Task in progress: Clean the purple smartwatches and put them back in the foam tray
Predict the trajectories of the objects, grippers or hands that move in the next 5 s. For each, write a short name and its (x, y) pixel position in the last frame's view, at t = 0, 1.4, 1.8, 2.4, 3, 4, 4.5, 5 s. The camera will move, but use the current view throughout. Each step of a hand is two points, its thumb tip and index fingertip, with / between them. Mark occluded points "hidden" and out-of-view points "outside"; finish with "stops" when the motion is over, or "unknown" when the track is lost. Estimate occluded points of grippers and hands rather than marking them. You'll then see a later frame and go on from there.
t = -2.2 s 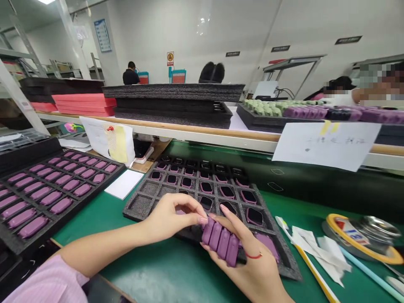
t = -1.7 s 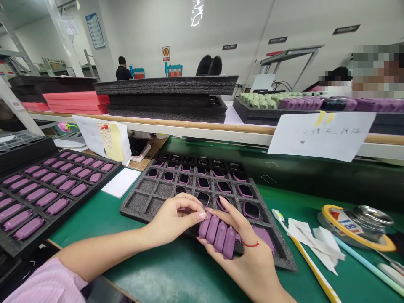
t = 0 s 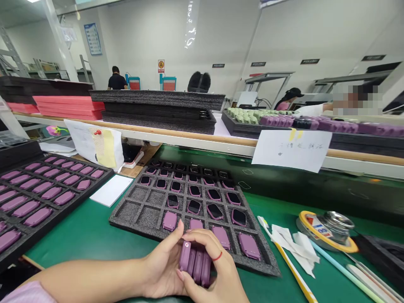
stack of purple smartwatches: (195, 263) hidden hidden (175, 243) (203, 255) (205, 256) (199, 253) (198, 249)
right hand: (188, 266)/(185, 240) (263, 184)/(266, 179) (257, 186)/(263, 181) (178, 281)/(176, 215) (191, 267)/(199, 213) (191, 269)/(203, 210) (193, 266)/(202, 208) (192, 260)/(203, 208)

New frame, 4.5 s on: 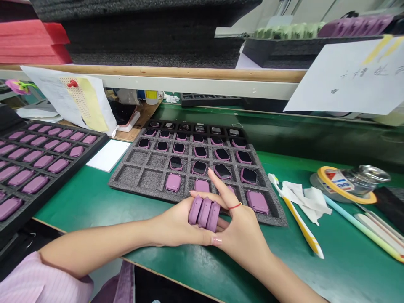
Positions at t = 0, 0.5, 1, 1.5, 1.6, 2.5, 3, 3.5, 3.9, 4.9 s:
stack of purple smartwatches: (204, 213) (203, 210) (209, 219) (208, 222) (208, 222) (205, 221) (206, 229) (212, 217) (206, 218) (194, 193)
left hand: (228, 245)/(231, 214) (225, 211)/(220, 210) (205, 193)/(225, 208) (220, 212)/(214, 227) (225, 232)/(220, 225) (223, 249)/(221, 211) (220, 243)/(229, 217) (223, 269)/(211, 180) (227, 267)/(222, 209) (212, 224)/(202, 182)
right hand: (197, 224)/(208, 169) (196, 219)/(210, 169) (193, 228)/(212, 171) (195, 225)/(210, 174) (196, 226)/(209, 174) (202, 235)/(214, 178) (218, 208)/(195, 185) (195, 226)/(215, 173) (194, 227)/(208, 176) unknown

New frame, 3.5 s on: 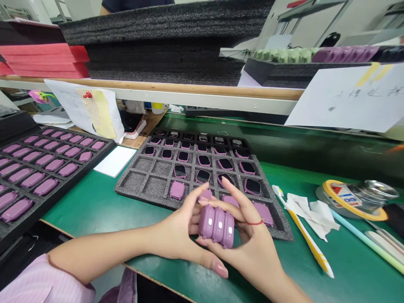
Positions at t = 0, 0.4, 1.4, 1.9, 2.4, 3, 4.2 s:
stack of purple smartwatches: (217, 226) (211, 227) (199, 201) (197, 201) (196, 201) (197, 193) (202, 199)
orange plastic stick: hidden hidden hidden hidden (282, 189) (364, 183) outside
left hand: (228, 279)/(215, 188) (232, 276)/(226, 219) (217, 233)/(207, 190) unknown

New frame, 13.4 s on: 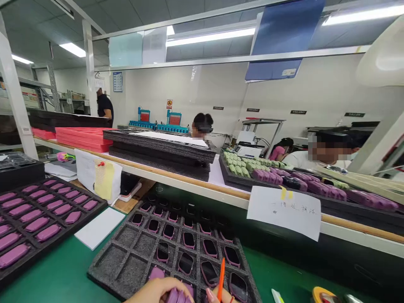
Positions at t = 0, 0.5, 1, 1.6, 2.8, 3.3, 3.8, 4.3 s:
stack of purple smartwatches: hidden hidden (179, 296) (178, 291) outside stops

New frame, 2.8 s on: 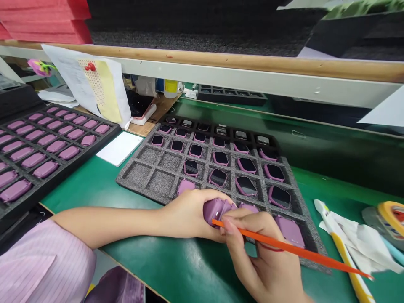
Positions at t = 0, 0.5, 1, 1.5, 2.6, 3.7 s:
orange plastic stick: (290, 248) (289, 262) (286, 260) (288, 258) (287, 254) (304, 253)
right hand: (229, 223)/(228, 229) (229, 224)/(229, 235) (229, 225)/(228, 235) (229, 223)/(228, 234) (228, 224)/(228, 237) (236, 225)/(239, 236)

